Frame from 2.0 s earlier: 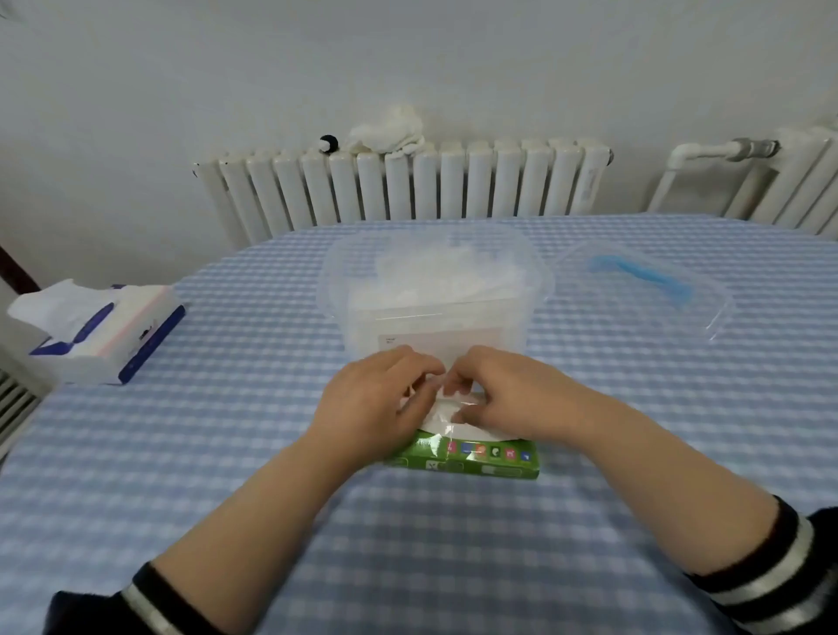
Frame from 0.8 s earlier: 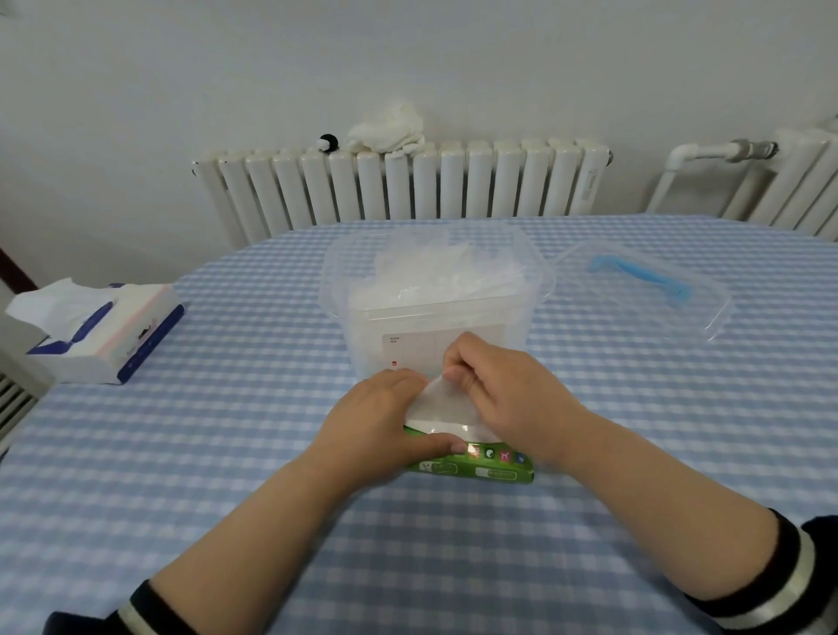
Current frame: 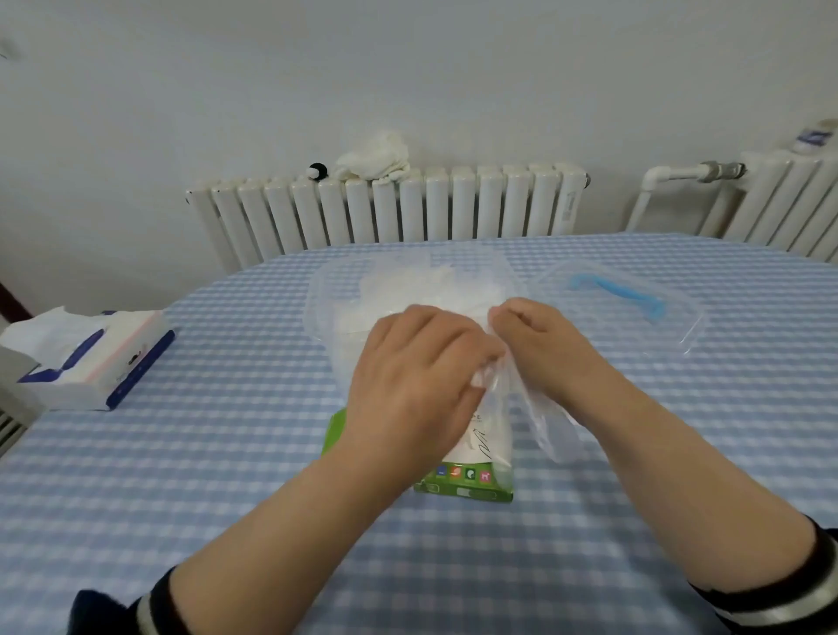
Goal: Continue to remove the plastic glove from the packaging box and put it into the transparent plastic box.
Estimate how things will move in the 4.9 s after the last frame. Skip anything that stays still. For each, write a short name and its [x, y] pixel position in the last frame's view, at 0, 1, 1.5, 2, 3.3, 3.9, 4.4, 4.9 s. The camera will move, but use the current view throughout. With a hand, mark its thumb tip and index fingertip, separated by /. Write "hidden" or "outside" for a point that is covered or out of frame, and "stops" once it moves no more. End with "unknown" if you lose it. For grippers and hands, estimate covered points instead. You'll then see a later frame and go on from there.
green and white glove packaging box: [443, 463] [443, 463] [443, 463] [443, 463] [443, 463] [420, 459] [426, 452] [428, 452]
clear plastic glove: [517, 399] [393, 280] [405, 307] [420, 301] hidden hidden hidden hidden
clear plastic glove: hidden hidden hidden hidden hidden hidden [420, 426] [442, 398]
left hand: [487, 351]/[492, 335] [347, 270]/[350, 225] [357, 324]/[381, 310] [373, 331]/[399, 292] [403, 314]/[407, 295] [426, 394]/[420, 370] [447, 459]/[418, 383] [447, 458]/[414, 373]
right hand: [486, 303]/[500, 338] [414, 324]/[420, 253] [435, 332]/[437, 320] [434, 282]/[438, 240] [492, 225]/[490, 229] [425, 426]/[423, 412] [434, 425]/[445, 417] [461, 326]/[463, 345]

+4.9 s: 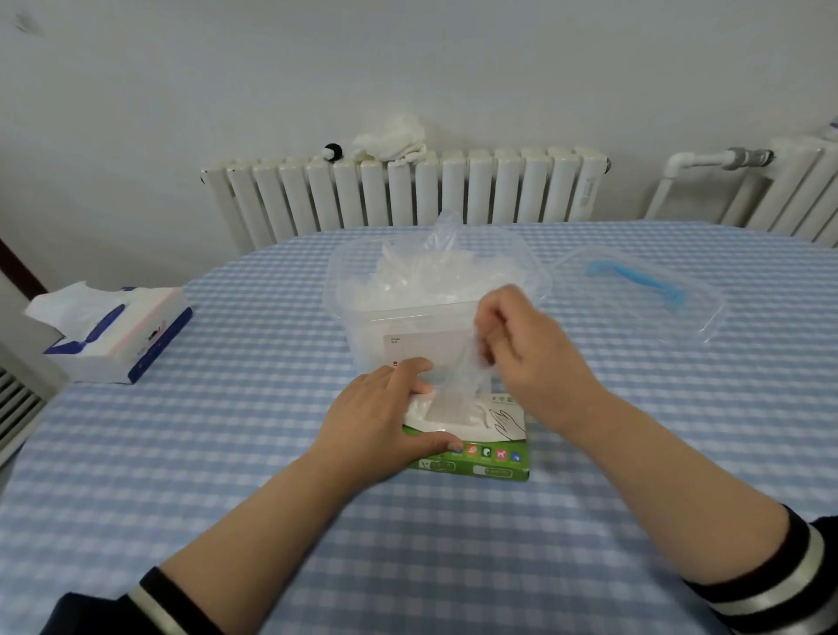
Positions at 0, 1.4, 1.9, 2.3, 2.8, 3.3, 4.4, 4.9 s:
clear plastic glove: [463, 377] [473, 317] [440, 254] [442, 267] [437, 287] [432, 306] hidden hidden
left hand: [465, 438]/[432, 354] [455, 230]/[451, 211] [414, 226]/[409, 199] [429, 288]/[439, 253] [427, 307]/[441, 261] [409, 328]/[422, 300] [462, 438]/[439, 376] [460, 438]/[435, 374]
right hand: [484, 306]/[486, 326] [513, 259]/[521, 235] [475, 220]/[480, 198] [461, 268]/[450, 251] [421, 268]/[412, 229] [452, 328]/[437, 296] [443, 402]/[456, 399] [440, 392]/[445, 386]

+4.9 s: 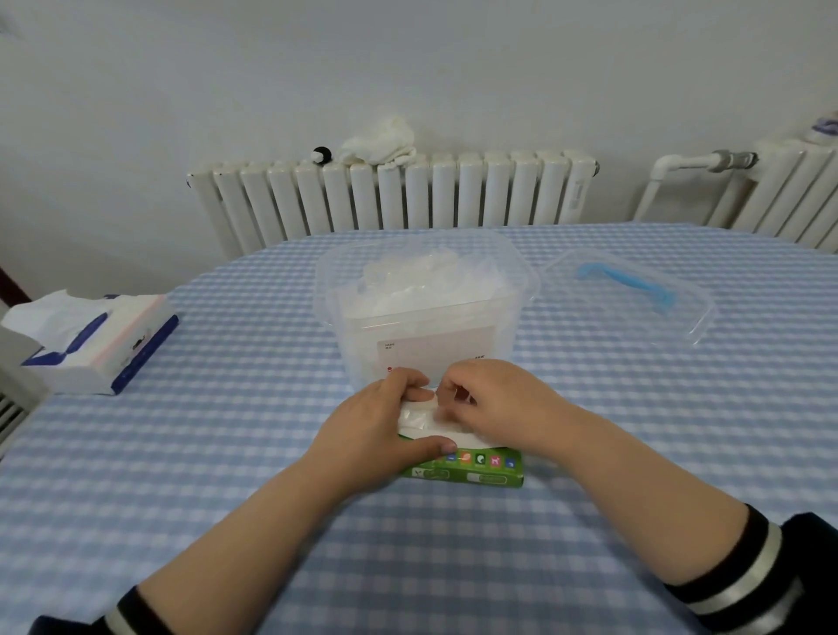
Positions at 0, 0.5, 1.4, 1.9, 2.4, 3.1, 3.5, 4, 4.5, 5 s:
clear plastic glove: hidden [425, 415] [429, 401] [430, 399] [489, 339] [476, 291] [458, 302] [442, 322] [433, 266] [403, 266]
left hand: [454, 446]/[428, 381] [450, 452]/[427, 378] [448, 446]/[426, 383] [457, 455]/[431, 392] [424, 378]/[396, 325] [462, 228]/[441, 161] [451, 231]/[432, 169] [471, 219]/[462, 229] [372, 199]/[357, 162] [344, 262]/[362, 216]
right hand: [433, 399]/[438, 393] [443, 403]/[455, 406] [425, 360]/[429, 373] [418, 341]/[417, 353] [497, 233]/[484, 276] [545, 199]/[458, 260] [489, 306]/[477, 290] [479, 260]/[480, 243] [478, 224]/[485, 209] [406, 301]/[424, 261]

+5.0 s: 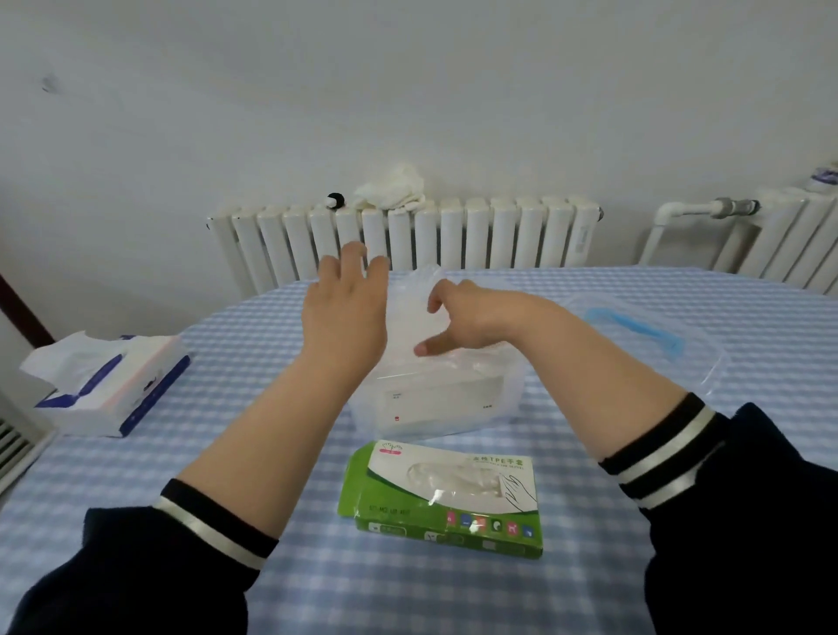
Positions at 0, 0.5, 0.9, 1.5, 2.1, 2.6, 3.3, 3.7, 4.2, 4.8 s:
clear plastic glove: [411, 314] [425, 355] hidden hidden hidden hidden hidden hidden hidden hidden
clear plastic glove: hidden hidden hidden hidden [448, 458] [507, 422] [477, 403] [488, 341] [472, 292] [448, 292]
left hand: [353, 310]/[372, 266] [399, 364]/[403, 347] [392, 350]/[408, 323] [475, 509]/[455, 428] [471, 509]/[441, 421] [469, 514]/[439, 420] [452, 405]/[443, 374] [419, 299]/[442, 300] [429, 205]/[444, 217] [383, 253]/[384, 227]
right hand: [413, 350]/[431, 309] [439, 355]/[429, 330] [460, 299]/[458, 280] [445, 476]/[451, 452] [448, 410]/[454, 431] [552, 312]/[545, 344] [567, 306]/[540, 346] [472, 377]/[466, 375] [426, 412]/[432, 383] [498, 268]/[512, 243]

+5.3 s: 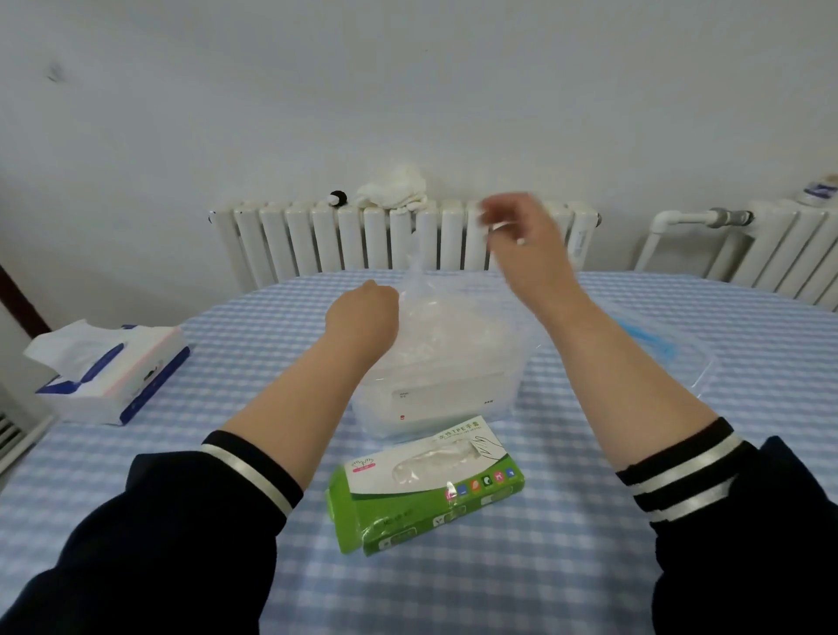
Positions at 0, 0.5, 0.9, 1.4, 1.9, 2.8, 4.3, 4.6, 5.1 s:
clear plastic glove: [429, 314] [416, 341] hidden hidden hidden hidden hidden hidden hidden
clear plastic glove: hidden hidden hidden hidden [431, 463] [528, 368] [411, 311] [426, 334] [429, 347]
left hand: [371, 313]/[384, 312] [380, 356]/[384, 329] [386, 331]/[401, 321] [461, 516]/[439, 433] [455, 524]/[446, 442] [457, 504]/[440, 421] [403, 277]/[392, 250] [407, 350]/[411, 322] [396, 361]/[389, 367]
right hand: [492, 245]/[476, 213] [443, 359]/[441, 345] [441, 329]/[447, 341] [427, 465]/[429, 444] [430, 441]/[448, 449] [607, 282]/[603, 293] [414, 343]/[421, 295] [421, 357]/[415, 324] [479, 343]/[454, 330]

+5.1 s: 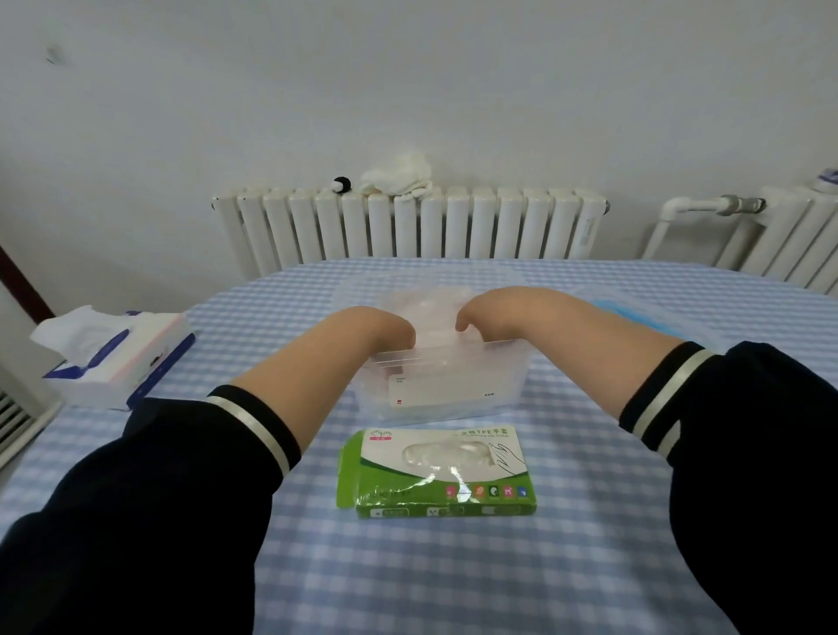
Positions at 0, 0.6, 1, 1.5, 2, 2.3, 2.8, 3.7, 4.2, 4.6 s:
clear plastic glove: hidden hidden [438, 447] [447, 436] [521, 369] [519, 358] [562, 287] [440, 295] [441, 306] [457, 325]
left hand: [401, 348]/[395, 354] [425, 292]/[434, 288] [471, 483]/[452, 409] [471, 483]/[436, 450] [417, 387]/[419, 388] [518, 432]/[465, 369] [520, 249]/[565, 248] [379, 291]/[393, 265] [398, 290]/[405, 295] [440, 346]/[436, 333]
right hand: [485, 330]/[459, 317] [455, 370]/[451, 368] [443, 444]/[443, 423] [448, 397]/[452, 412] [549, 292]/[535, 310] [550, 293]/[542, 299] [626, 230]/[642, 200] [525, 275]/[527, 253] [556, 317]/[556, 298] [529, 347]/[523, 331]

